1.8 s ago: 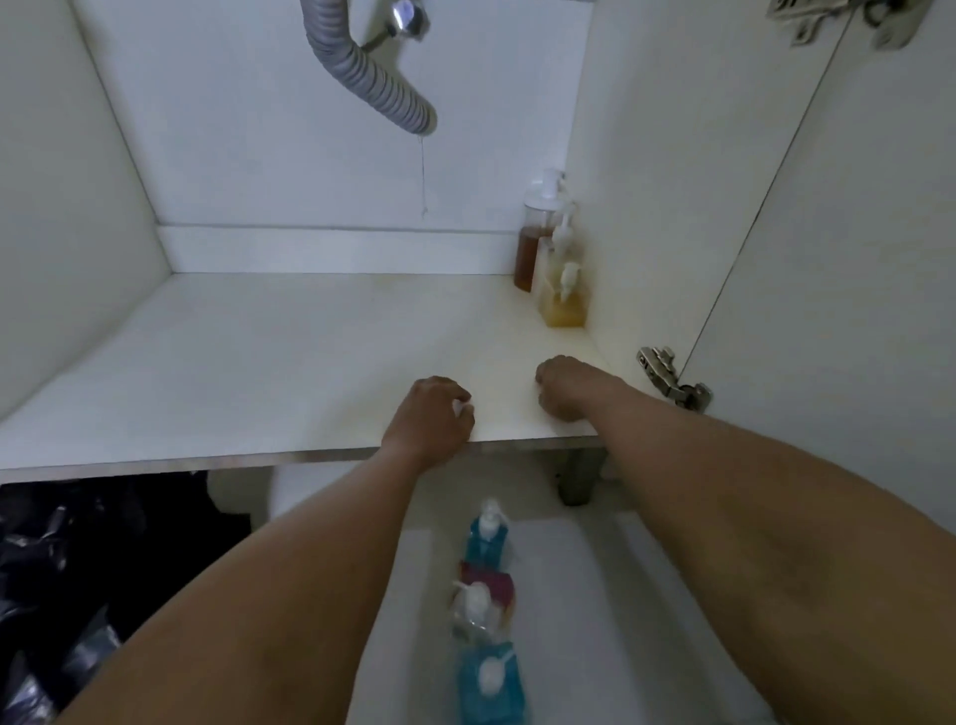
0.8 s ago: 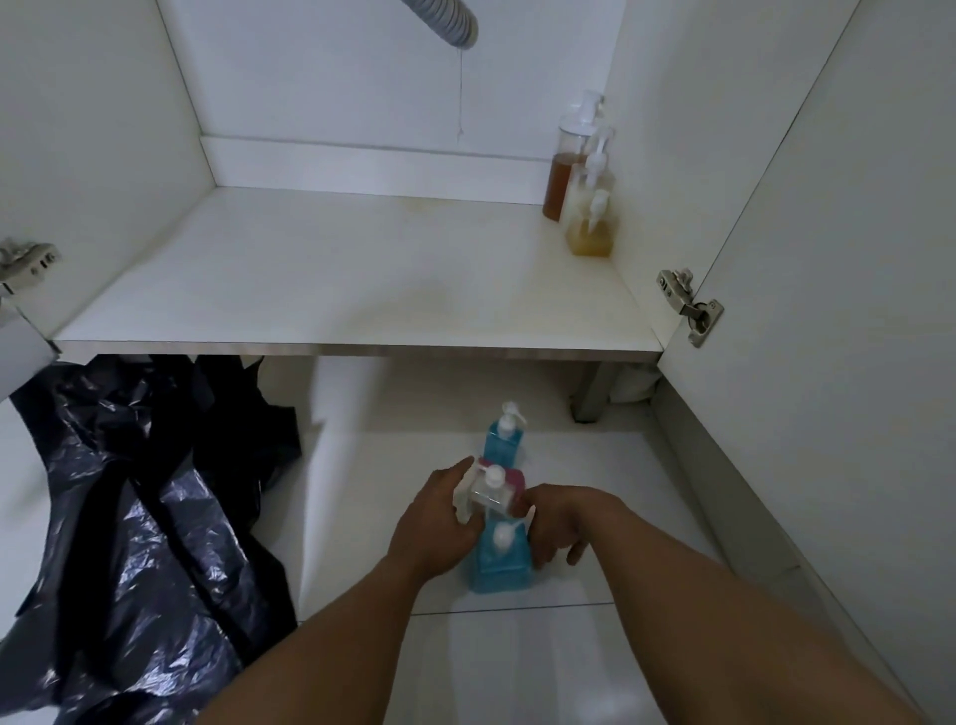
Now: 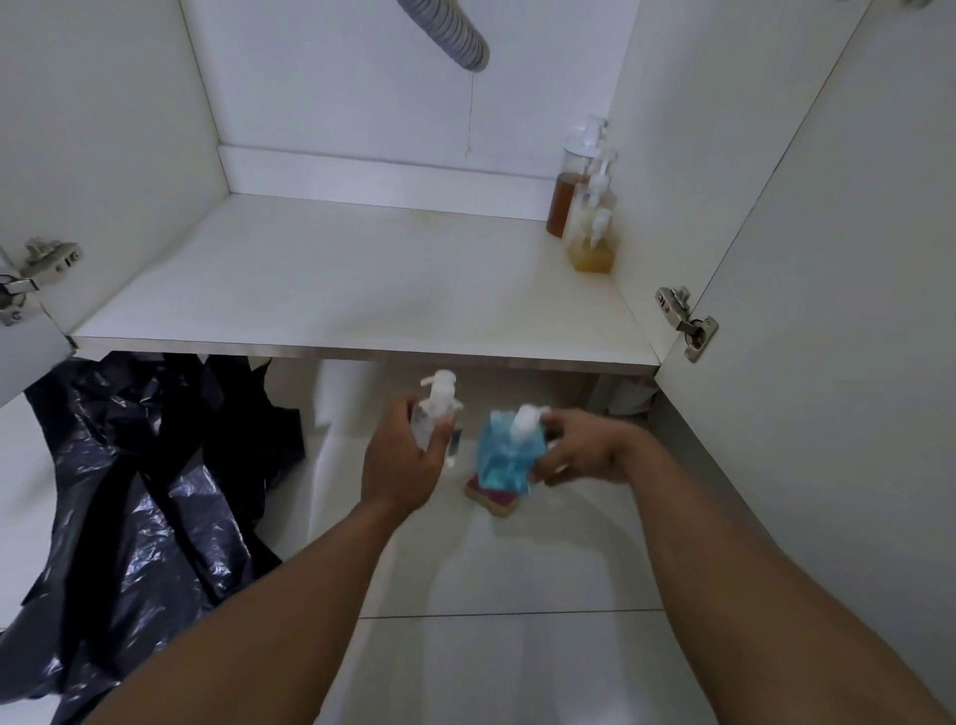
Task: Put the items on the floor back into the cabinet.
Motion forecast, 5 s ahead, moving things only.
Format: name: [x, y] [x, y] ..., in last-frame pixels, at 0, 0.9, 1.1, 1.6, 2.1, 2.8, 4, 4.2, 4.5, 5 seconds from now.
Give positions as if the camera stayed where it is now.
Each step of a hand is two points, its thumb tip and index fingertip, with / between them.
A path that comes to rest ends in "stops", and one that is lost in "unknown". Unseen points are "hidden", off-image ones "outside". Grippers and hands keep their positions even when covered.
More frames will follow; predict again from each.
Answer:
wide blue soap pump bottle: [509, 450] [560, 327] [561, 319] [586, 291] [600, 270] [601, 260] [592, 260] stops
clear pump bottle: [436, 419] [456, 302] [455, 301] [476, 269] [482, 266] [482, 266] [607, 263] [610, 262] stops
left hand: [453, 415]/[427, 406] [462, 295]/[423, 271] [478, 318]/[425, 287] [499, 301]/[459, 269] [501, 297]/[457, 267] [501, 310]/[464, 270] [503, 309]/[490, 287] [503, 309]/[490, 287] [503, 308]/[491, 287] [495, 326]/[494, 328]
right hand: [537, 483]/[516, 444] [564, 338]/[596, 298] [548, 319]/[592, 297] [564, 291]/[609, 276] [584, 274]/[613, 260] [570, 285]/[591, 261] [592, 285]/[623, 275] [592, 285]/[615, 280] [604, 286]/[622, 281] [577, 325]/[580, 324]

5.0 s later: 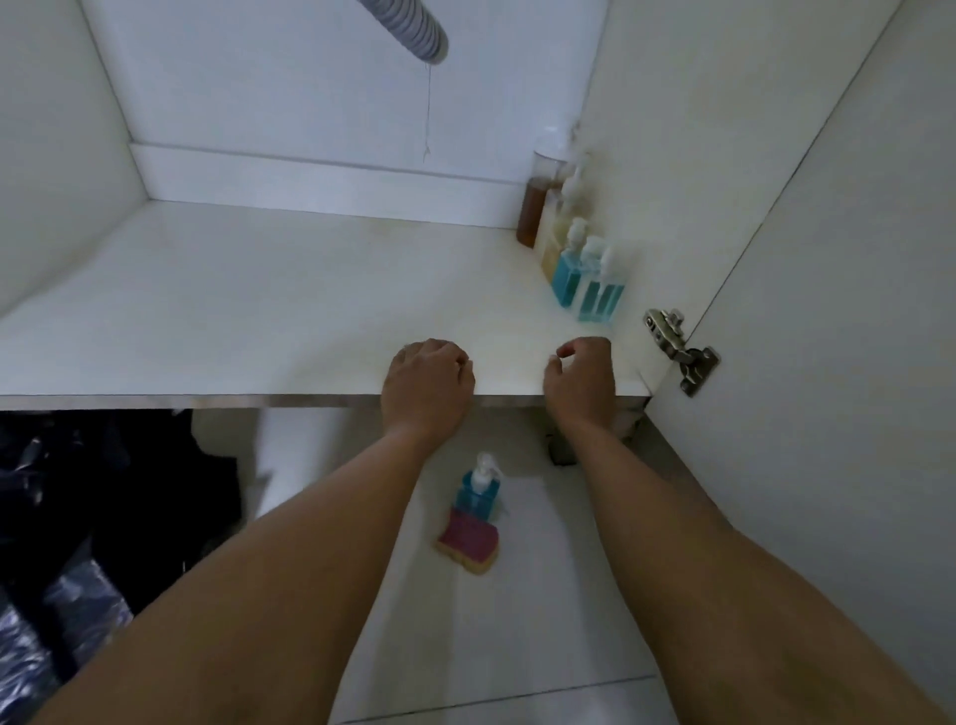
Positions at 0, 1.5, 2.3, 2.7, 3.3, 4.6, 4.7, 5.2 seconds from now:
blue soap pump bottle: [478, 492] [483, 395] [586, 320] [597, 308] [597, 304] [610, 300] stops
pink and yellow sponge: [469, 541] [447, 480] [446, 345] [445, 331] [445, 330] [464, 330] [466, 330] [512, 278]
left hand: [464, 359]/[463, 360] [470, 509]/[436, 458] [461, 355]/[434, 336] [454, 353]/[430, 324] [455, 354]/[431, 326] [475, 358]/[423, 275] [469, 358]/[418, 287] [450, 314]/[417, 291]
right hand: [558, 353]/[560, 352] [494, 366]/[497, 346] [560, 312]/[603, 294] [575, 307]/[614, 291] [563, 324]/[574, 309] [463, 340]/[478, 317] [468, 338]/[480, 318] [514, 278]/[525, 270]

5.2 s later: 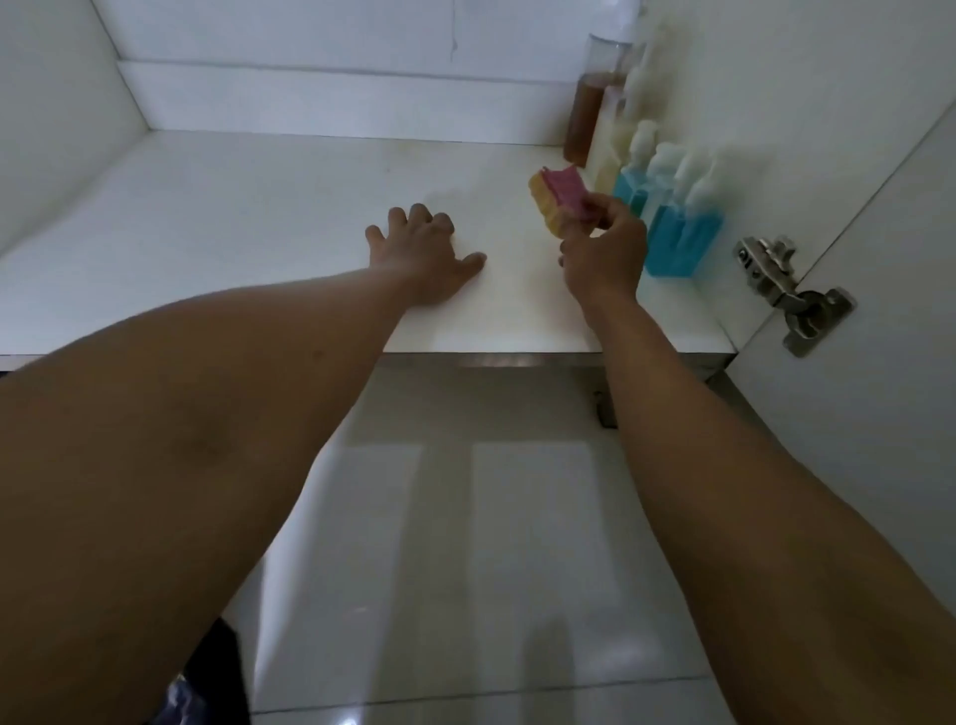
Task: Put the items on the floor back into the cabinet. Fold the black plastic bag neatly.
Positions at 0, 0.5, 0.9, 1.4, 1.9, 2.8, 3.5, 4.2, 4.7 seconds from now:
pink and yellow sponge: [560, 199] [548, 161] [541, 151] stops
black plastic bag: [84, 452] [84, 452] [84, 452] [84, 452] [84, 452] [84, 452] [84, 452] [81, 625] [68, 627]
left hand: [481, 253]/[442, 226] [489, 221]/[446, 189] [490, 222]/[448, 187] [489, 222]/[447, 189] [489, 222]/[454, 199] [358, 367]/[346, 355] outside outside outside
right hand: [561, 203]/[576, 193] [546, 162]/[559, 156] [547, 152]/[565, 152] [544, 162]/[558, 154] [535, 200]/[534, 199] [490, 337]/[486, 334] outside outside/[1, 533] [41, 503]/[27, 489]

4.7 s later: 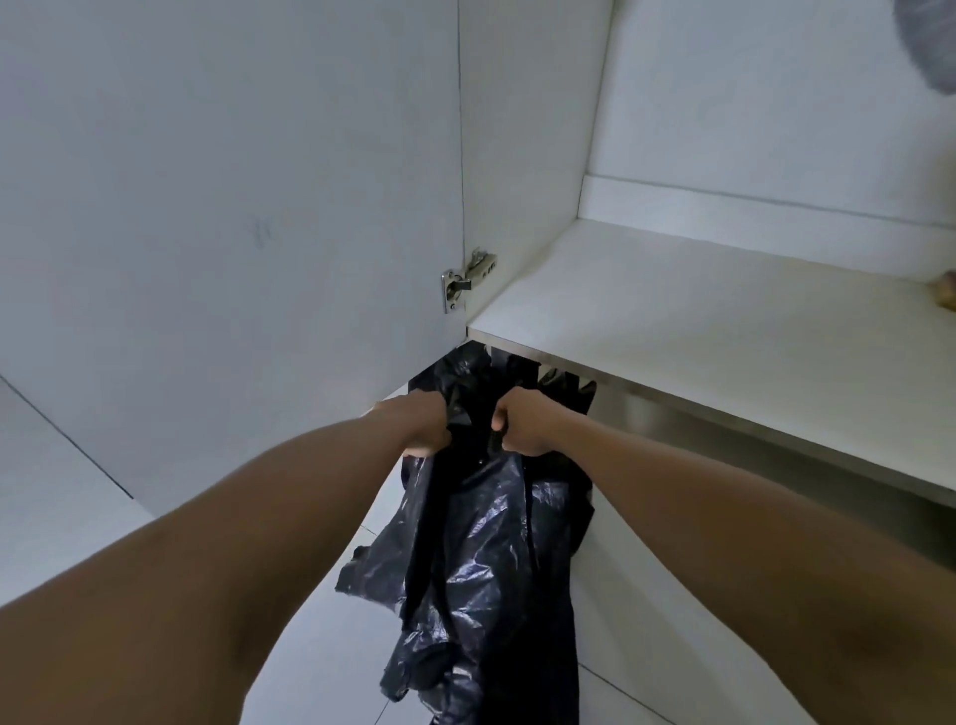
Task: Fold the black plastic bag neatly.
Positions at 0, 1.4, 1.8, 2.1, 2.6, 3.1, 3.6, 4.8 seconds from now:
black plastic bag: [485, 523] [510, 459] [585, 443] [787, 517] [913, 679] outside outside outside
pile of black plastic bags: [381, 568] [419, 623] [426, 713] outside stops
left hand: [443, 433]/[424, 436] [506, 320]/[486, 346] [584, 285]/[571, 314] [800, 349]/[742, 432] outside/[867, 454] outside outside outside
right hand: [513, 439]/[500, 428] [560, 344]/[555, 356] [702, 308]/[697, 349] [908, 405]/[905, 445] outside outside outside outside

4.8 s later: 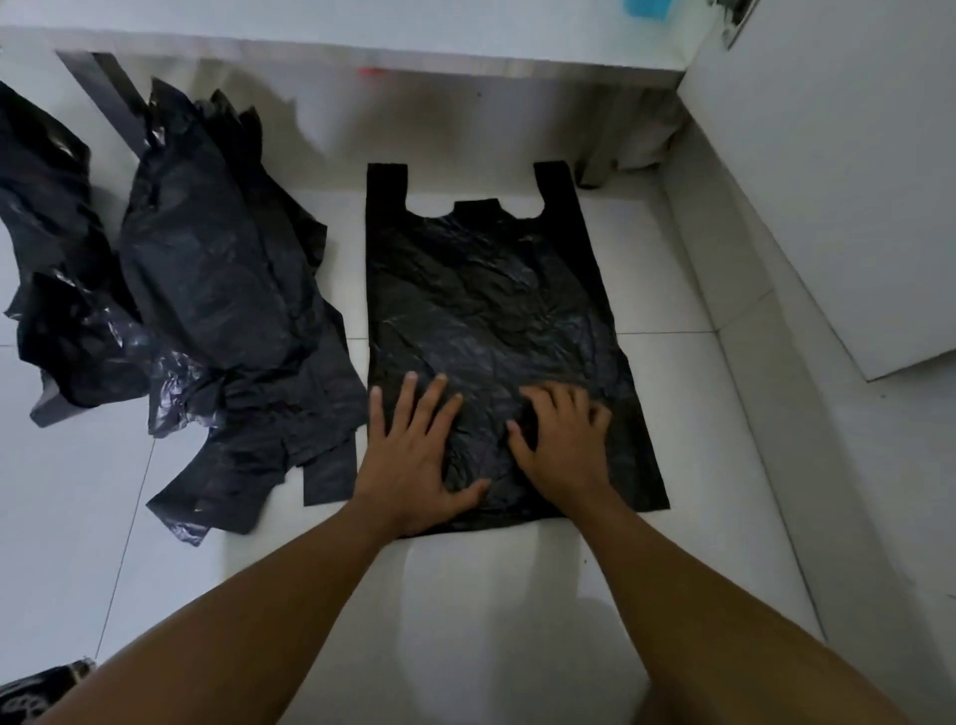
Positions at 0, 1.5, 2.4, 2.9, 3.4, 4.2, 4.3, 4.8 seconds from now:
black plastic bag: [493, 366] [495, 383] [496, 356] [492, 348] [489, 337] [487, 369] [486, 376] [439, 396]
left hand: [490, 480]/[455, 398] [494, 477]/[445, 405] [476, 358]/[441, 304] [486, 369]/[438, 298] [485, 368]/[437, 299] [476, 366]/[439, 298] [473, 367]/[437, 296] [370, 309]/[319, 250]
right hand: [512, 422]/[527, 395] [572, 386]/[584, 382] [519, 340]/[532, 299] [495, 305]/[492, 273] [526, 261]/[540, 228] [509, 376]/[517, 347] [507, 375]/[515, 346] [466, 298]/[470, 288]

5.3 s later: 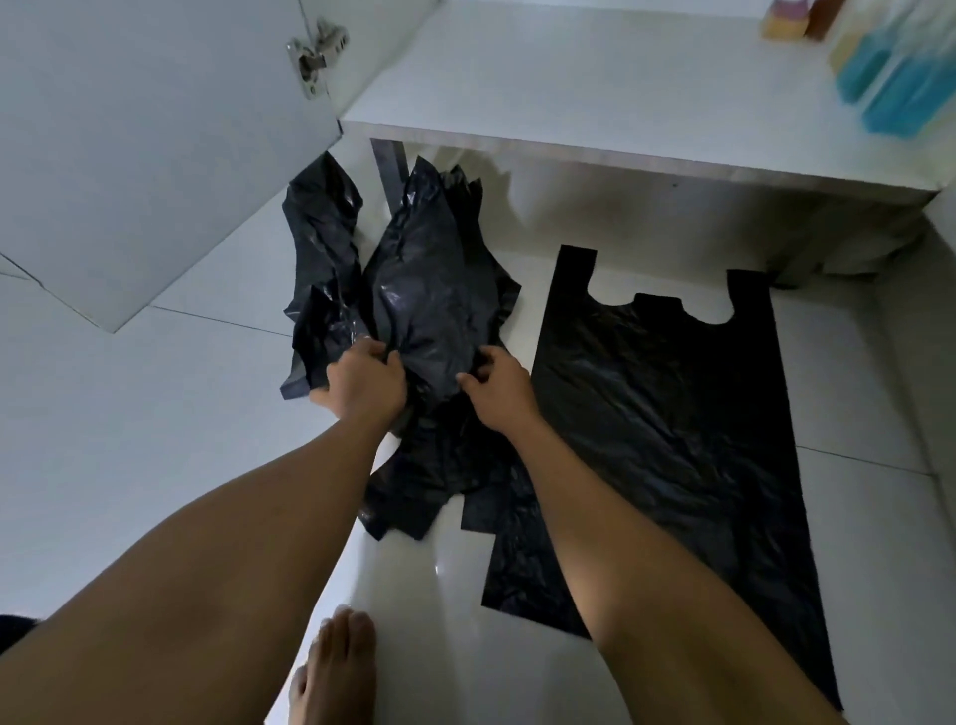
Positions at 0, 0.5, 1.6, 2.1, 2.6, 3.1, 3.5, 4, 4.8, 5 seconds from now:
black plastic bag: [436, 306] [407, 295] [593, 108] [735, 167] [683, 342] [643, 492] [654, 482] [636, 473] [639, 466] [636, 463]
left hand: [389, 349]/[386, 351] [367, 206]/[354, 213] [455, 65]/[511, 112] [636, 166]/[637, 150] [552, 200]/[573, 237] [564, 373]/[539, 339] [584, 345]/[563, 315] [580, 369]/[573, 355] [566, 513]/[536, 504] [538, 522]/[503, 519]
right hand: [458, 371]/[477, 350] [424, 295]/[430, 301] [704, 18]/[694, 54] unknown

